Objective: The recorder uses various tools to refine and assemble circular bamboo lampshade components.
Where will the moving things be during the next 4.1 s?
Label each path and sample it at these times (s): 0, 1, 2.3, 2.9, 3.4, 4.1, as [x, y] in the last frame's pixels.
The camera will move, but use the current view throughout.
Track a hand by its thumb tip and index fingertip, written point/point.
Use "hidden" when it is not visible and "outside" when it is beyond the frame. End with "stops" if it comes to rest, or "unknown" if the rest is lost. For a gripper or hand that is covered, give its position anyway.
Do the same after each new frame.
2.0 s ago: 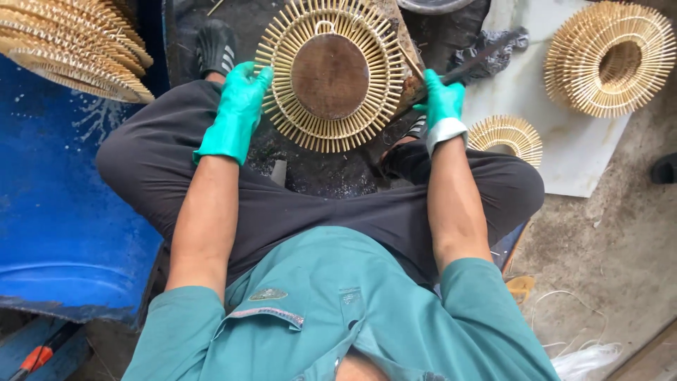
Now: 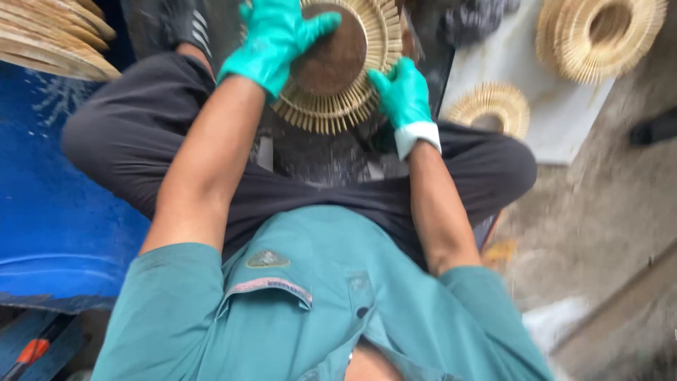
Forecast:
spoked bamboo ring with wooden center disc: [328, 53] [419, 69] [308, 33] [312, 14] [309, 21] [313, 26]
long dark metal bar: hidden hidden [408, 51] [496, 102] [395, 126] [392, 125]
right hand: [372, 75]/[392, 82] [398, 38]/[385, 36] [390, 75]/[387, 68] [486, 111]/[485, 94] [404, 113]/[404, 95] [393, 111]/[393, 96]

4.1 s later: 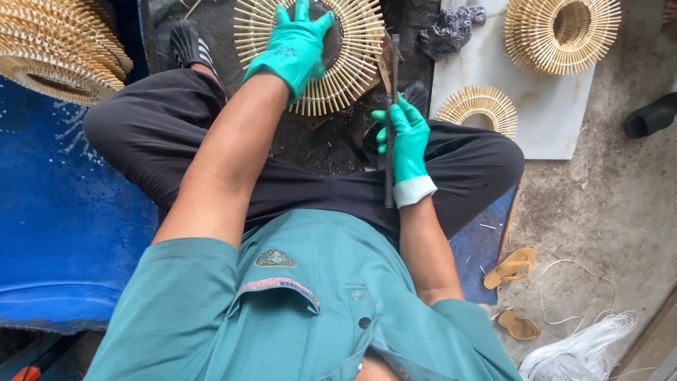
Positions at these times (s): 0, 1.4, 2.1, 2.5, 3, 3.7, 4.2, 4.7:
left hand: [314, 75]/[331, 11] [320, 69]/[323, 8] [317, 70]/[326, 18] [321, 67]/[308, 8] [314, 67]/[316, 10] [315, 70]/[321, 17] [318, 68]/[325, 25] [314, 69]/[311, 16]

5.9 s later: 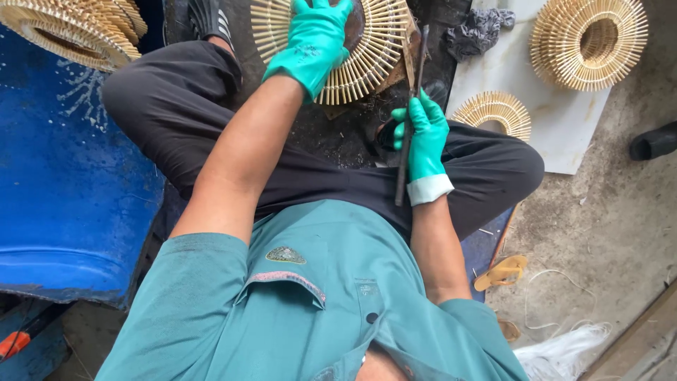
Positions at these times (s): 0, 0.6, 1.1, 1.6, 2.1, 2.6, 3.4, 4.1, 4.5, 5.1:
left hand: [338, 53]/outside [346, 46]/outside [334, 38]/outside [338, 45]/outside [338, 43]/outside [330, 41]/outside [333, 45]/[355, 1] [342, 45]/outside [345, 46]/outside [335, 44]/outside

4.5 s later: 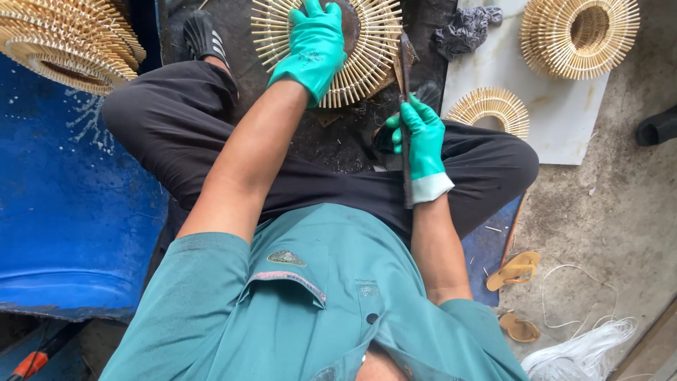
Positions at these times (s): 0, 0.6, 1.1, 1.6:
left hand: [337, 57]/[330, 5] [328, 55]/[338, 9] [338, 60]/[342, 14] [333, 66]/[318, 8]

